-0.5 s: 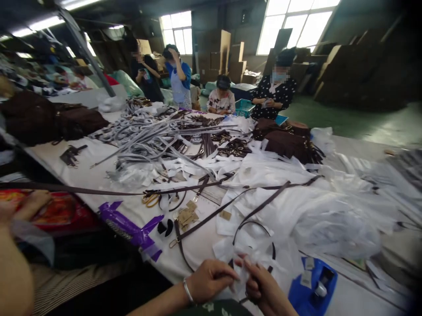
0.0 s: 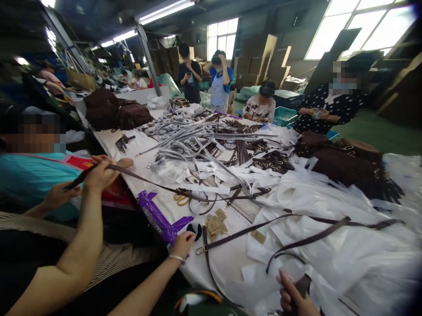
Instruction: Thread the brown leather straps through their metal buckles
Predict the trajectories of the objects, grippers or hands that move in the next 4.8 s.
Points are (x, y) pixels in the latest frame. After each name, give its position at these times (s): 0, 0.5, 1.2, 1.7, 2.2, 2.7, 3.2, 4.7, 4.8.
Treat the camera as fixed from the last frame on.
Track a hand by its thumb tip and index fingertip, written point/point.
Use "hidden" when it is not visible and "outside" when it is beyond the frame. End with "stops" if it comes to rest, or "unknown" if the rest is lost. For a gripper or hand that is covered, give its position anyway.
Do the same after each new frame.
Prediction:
brown leather strap with buckle: (296, 290) (287, 270) (286, 278) (293, 275) outside outside (341, 252) (400, 302) (391, 301)
translucent plastic sleeve: hidden hidden (269, 286) (267, 282) (282, 287) (287, 308) (284, 309) (274, 292) (274, 289)
left hand: (195, 238)/(198, 240) (189, 230)/(192, 234) (272, 283)/(268, 286) (265, 277)/(261, 278) (276, 294)/(279, 292) (280, 315)/(291, 309) (285, 308)/outside (281, 286)/(286, 285) (282, 284)/(283, 281)

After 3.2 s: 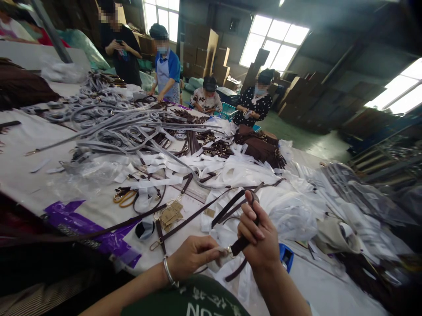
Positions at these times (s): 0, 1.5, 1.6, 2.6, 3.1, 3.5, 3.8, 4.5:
brown leather strap with buckle: (251, 200) (274, 217) (271, 219) (239, 224) (243, 216) (220, 223) (217, 232) (246, 263)
translucent plastic sleeve: (221, 255) (215, 246) (215, 245) (213, 237) (177, 276) (169, 298) (193, 254) (200, 252)
left hand: (221, 253)/(224, 261) (219, 240)/(224, 238) (220, 238)/(222, 236) (215, 260)/(217, 245) unknown
right hand: (256, 204)/(249, 194) (257, 218)/(254, 211) (254, 220)/(250, 213) (235, 223)/(231, 217) (244, 209)/(240, 206) (214, 227)/(208, 223) (204, 244)/(198, 239) (219, 262)/(214, 257)

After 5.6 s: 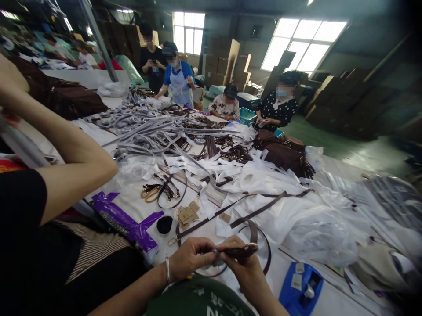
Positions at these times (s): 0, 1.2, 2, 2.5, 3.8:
brown leather strap with buckle: (244, 251) (216, 250) (225, 288) (228, 299) (241, 290)
translucent plastic sleeve: (218, 257) (189, 294) outside outside hidden
left hand: (217, 257)/(219, 257) (194, 292)/(198, 282) outside outside (199, 306)/(198, 311)
right hand: (223, 256)/(221, 251) (196, 283)/(191, 275) outside/(185, 310) outside outside/(203, 304)

